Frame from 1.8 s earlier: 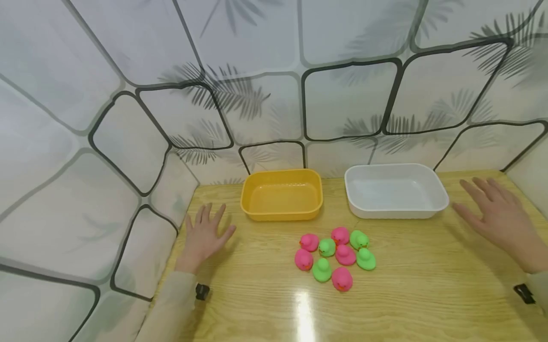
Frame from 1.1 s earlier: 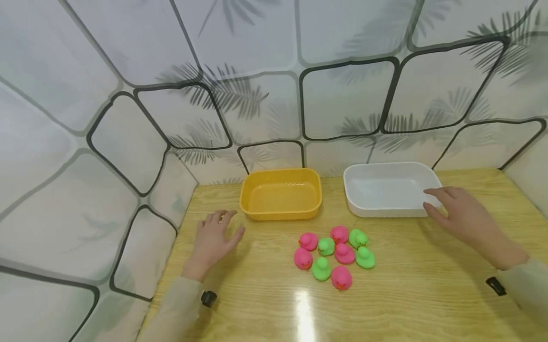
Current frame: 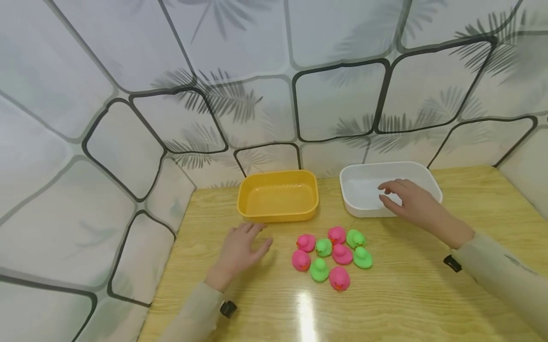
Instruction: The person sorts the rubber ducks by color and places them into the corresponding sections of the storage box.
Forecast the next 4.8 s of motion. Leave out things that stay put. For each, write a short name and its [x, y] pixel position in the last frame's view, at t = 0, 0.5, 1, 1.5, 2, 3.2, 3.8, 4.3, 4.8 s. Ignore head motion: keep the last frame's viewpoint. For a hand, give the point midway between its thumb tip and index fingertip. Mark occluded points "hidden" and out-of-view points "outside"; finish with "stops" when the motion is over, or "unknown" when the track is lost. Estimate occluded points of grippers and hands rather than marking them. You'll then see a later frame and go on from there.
pink rubber duck: [301, 260] [301, 260] [301, 260] [301, 260] [301, 260] [298, 262] [275, 230] [264, 205] [261, 187]
left hand: [269, 234] [283, 242] [292, 249] [299, 255] [302, 260] [301, 261] [277, 230] [265, 204] [262, 186]
right hand: [380, 196] [360, 190] [345, 186] [338, 187] [326, 191] [318, 196] stops

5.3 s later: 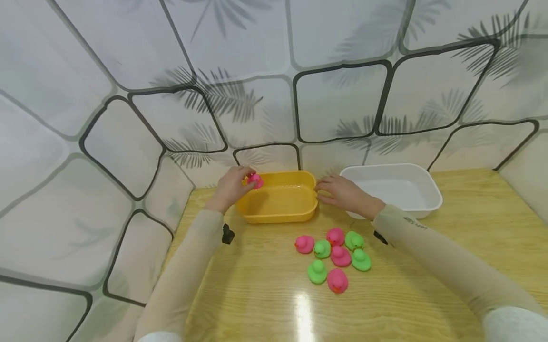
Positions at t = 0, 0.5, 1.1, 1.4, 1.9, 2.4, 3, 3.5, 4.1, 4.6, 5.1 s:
pink rubber duck: [255, 181] [272, 210] stops
pink rubber duck: [304, 244] [304, 244] [304, 244] [304, 244] [304, 244] [304, 244] [304, 244] [304, 244] [301, 242] [294, 234] [285, 217]
left hand: [257, 179] [259, 185] [270, 202] [278, 212] [287, 229] [293, 237] [299, 242] [304, 244] [300, 241] [292, 234] [286, 217]

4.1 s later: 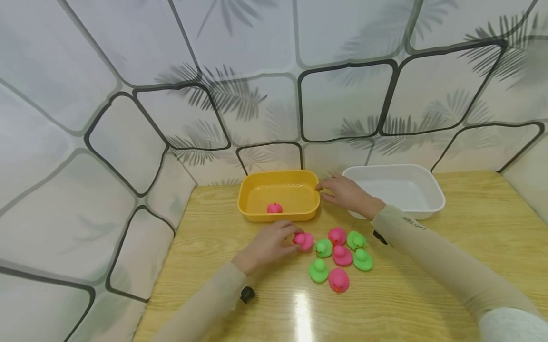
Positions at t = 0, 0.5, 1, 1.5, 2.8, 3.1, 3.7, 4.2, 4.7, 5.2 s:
pink rubber duck: [303, 241] [297, 232] [289, 216] [283, 201] [266, 186] [256, 195] stops
left hand: [302, 240] [294, 233] [288, 215] [281, 199] [265, 184] [264, 182] [268, 189] [282, 206] [300, 229] [320, 251]

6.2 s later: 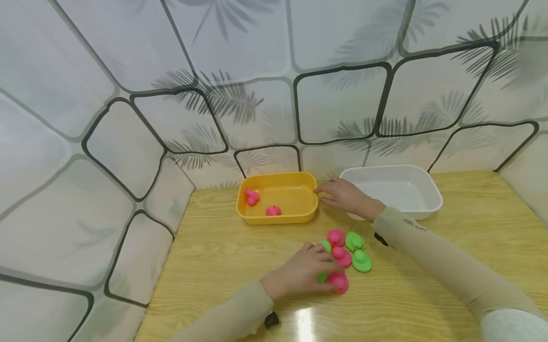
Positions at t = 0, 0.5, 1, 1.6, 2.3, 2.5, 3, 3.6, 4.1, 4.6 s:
pink rubber duck: [339, 282] [339, 283] [341, 280] [320, 243] [300, 205] [296, 201] [288, 200] stops
left hand: [341, 281] [341, 285] [341, 281] [320, 243] [301, 206] [297, 202] [289, 197] [289, 200] [288, 198] [294, 205]

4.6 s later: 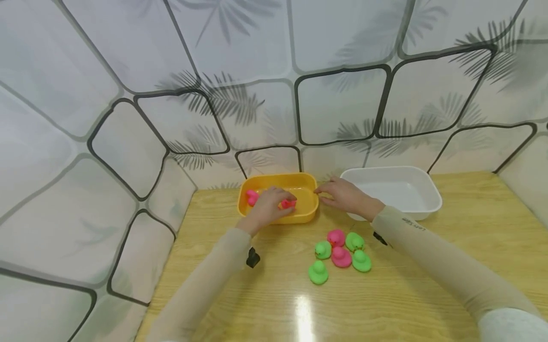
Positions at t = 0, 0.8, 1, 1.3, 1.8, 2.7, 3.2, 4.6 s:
pink rubber duck: [342, 257] [342, 257] [342, 257] [342, 257] [342, 257] [342, 257] [343, 258] [317, 237]
left hand: [295, 206] [314, 232] [321, 239] [327, 247] [335, 251] [340, 254] [342, 255] [315, 235]

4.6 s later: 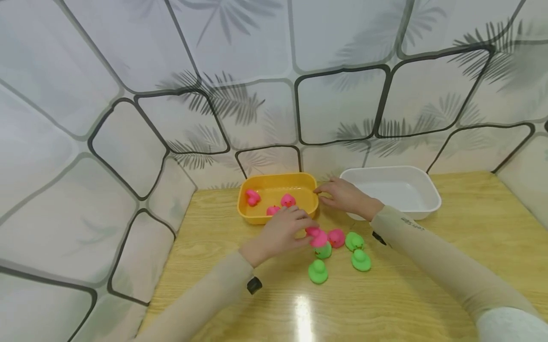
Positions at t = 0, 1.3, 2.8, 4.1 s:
pink rubber duck: [317, 237] [279, 191] [275, 194] [275, 194]
left hand: [315, 234] [278, 188] [269, 187] [318, 230]

